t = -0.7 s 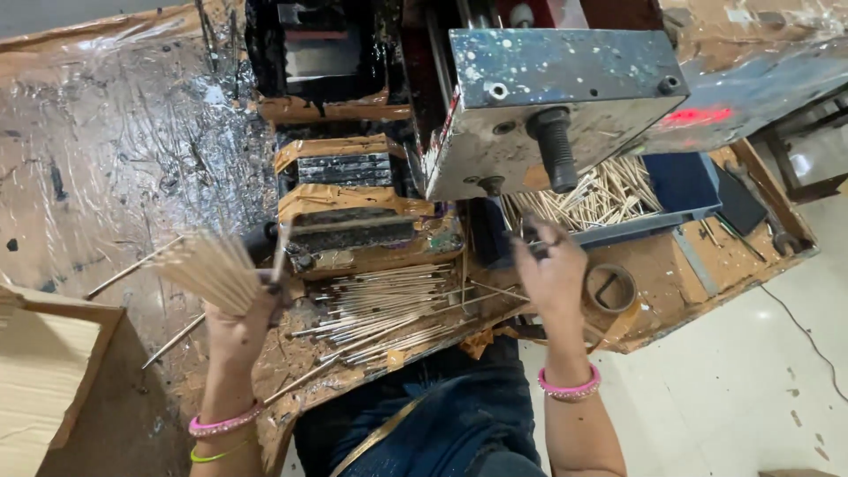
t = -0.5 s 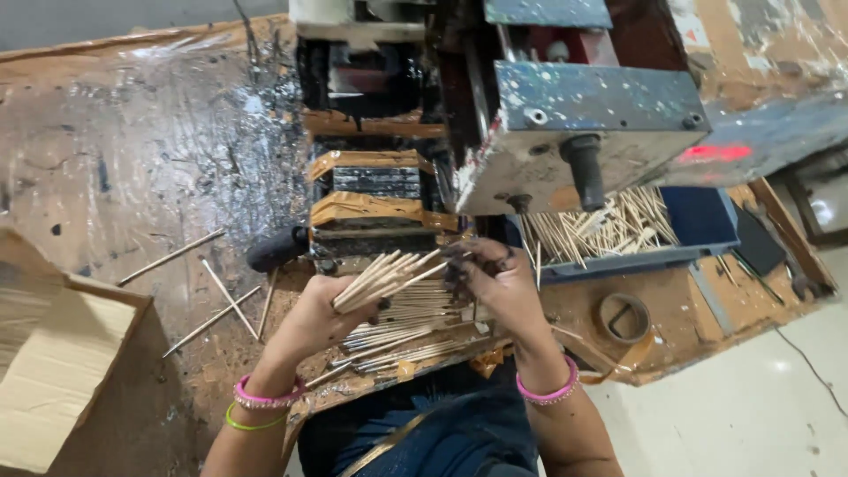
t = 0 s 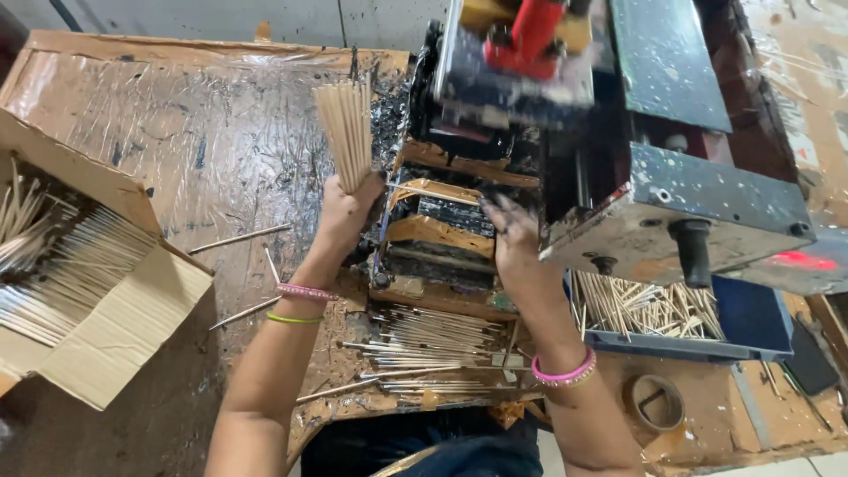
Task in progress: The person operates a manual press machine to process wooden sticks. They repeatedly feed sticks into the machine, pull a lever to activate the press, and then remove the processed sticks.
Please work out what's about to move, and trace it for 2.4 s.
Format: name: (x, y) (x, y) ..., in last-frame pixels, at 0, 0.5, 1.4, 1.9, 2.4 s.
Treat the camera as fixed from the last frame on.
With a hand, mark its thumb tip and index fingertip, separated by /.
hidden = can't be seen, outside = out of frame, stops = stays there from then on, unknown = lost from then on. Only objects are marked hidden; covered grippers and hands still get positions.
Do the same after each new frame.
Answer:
bundle of wooden sticks: (347, 139) (345, 145) (400, 276) (339, 142) (352, 148)
single wooden stick: hidden hidden (474, 297) (438, 197) hidden
left hand: (379, 180)/(377, 192) (382, 180)/(378, 197) (406, 312)/(407, 316) (377, 181)/(386, 175) (370, 184)/(377, 196)
right hand: (506, 227)/(480, 201) (504, 236)/(503, 217) (509, 304)/(504, 292) (505, 242)/(488, 214) (517, 232)/(527, 228)

